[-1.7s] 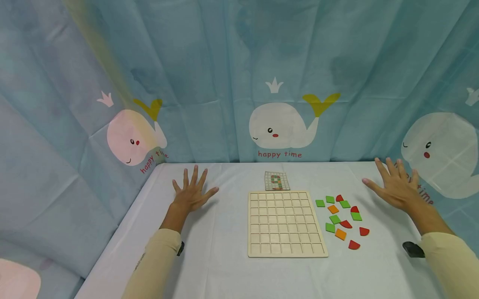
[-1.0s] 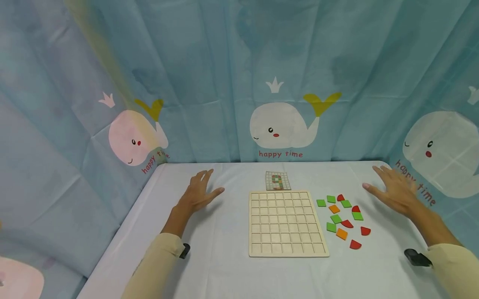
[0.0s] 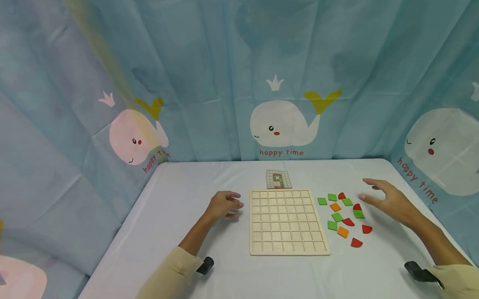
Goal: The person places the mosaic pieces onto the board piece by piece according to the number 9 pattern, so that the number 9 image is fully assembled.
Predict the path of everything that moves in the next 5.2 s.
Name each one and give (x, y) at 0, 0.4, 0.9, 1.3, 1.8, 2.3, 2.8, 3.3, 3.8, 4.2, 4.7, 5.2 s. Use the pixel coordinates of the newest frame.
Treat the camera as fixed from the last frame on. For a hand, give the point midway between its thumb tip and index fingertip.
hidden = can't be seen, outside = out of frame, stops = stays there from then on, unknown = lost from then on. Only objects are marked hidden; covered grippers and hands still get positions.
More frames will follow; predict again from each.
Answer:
left hand: (236, 202) (243, 209) (248, 216) stops
right hand: (360, 191) (355, 197) (354, 203) (354, 206) (354, 207) (359, 214) (364, 220) (366, 227) (362, 233) stops

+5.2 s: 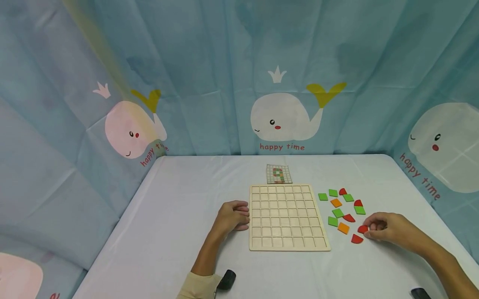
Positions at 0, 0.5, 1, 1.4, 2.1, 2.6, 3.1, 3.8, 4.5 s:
red quarter-circle tile: (363, 229) (359, 221) (347, 210) (335, 205) (315, 198) (300, 196) (288, 195) (281, 195) (275, 195)
right hand: (363, 232) (359, 225) (345, 213) (333, 208) (313, 202) (298, 199) (286, 198) (278, 198) (271, 197)

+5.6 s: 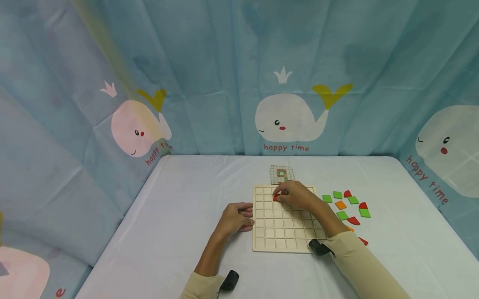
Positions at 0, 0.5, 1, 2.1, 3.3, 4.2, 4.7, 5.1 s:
right hand: (271, 199) (272, 198) (277, 197) (310, 198) (353, 203) (363, 205) (361, 210) (359, 212)

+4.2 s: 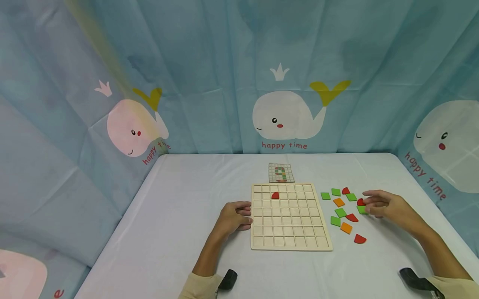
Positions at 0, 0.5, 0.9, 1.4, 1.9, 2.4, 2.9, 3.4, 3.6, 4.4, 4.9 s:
green square tile: (362, 210) (361, 211) (360, 212) (360, 212) (358, 208) (343, 199) (327, 193) (312, 189) (306, 190) (291, 188) (288, 191)
right hand: (361, 202) (359, 207) (357, 210) (356, 210) (355, 205) (341, 195) (325, 190) (310, 187) (303, 186) (287, 185) (283, 189)

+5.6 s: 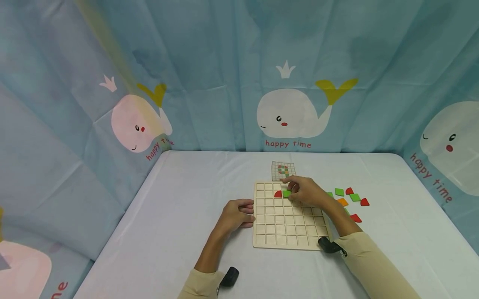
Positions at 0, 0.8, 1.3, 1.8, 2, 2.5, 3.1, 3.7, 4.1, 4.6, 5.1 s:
right hand: (282, 191) (281, 191) (282, 191) (292, 190) (298, 190) (317, 192) (342, 200) (350, 211) (354, 216) (354, 221) (354, 221)

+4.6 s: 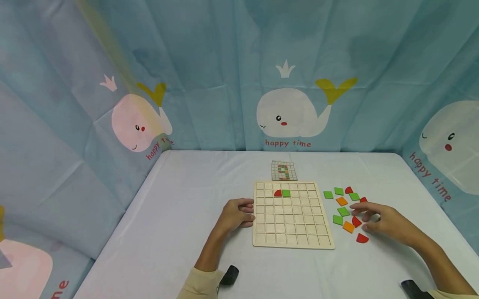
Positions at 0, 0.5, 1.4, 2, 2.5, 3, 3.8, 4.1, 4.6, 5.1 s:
red quarter-circle tile: (356, 222) (358, 221) (357, 221) (355, 221) (357, 221) (357, 221) (339, 206) (329, 200) (314, 194) (301, 191)
right hand: (353, 220) (354, 220) (352, 221) (352, 224) (351, 225) (351, 224) (334, 209) (324, 202) (309, 197) (297, 193)

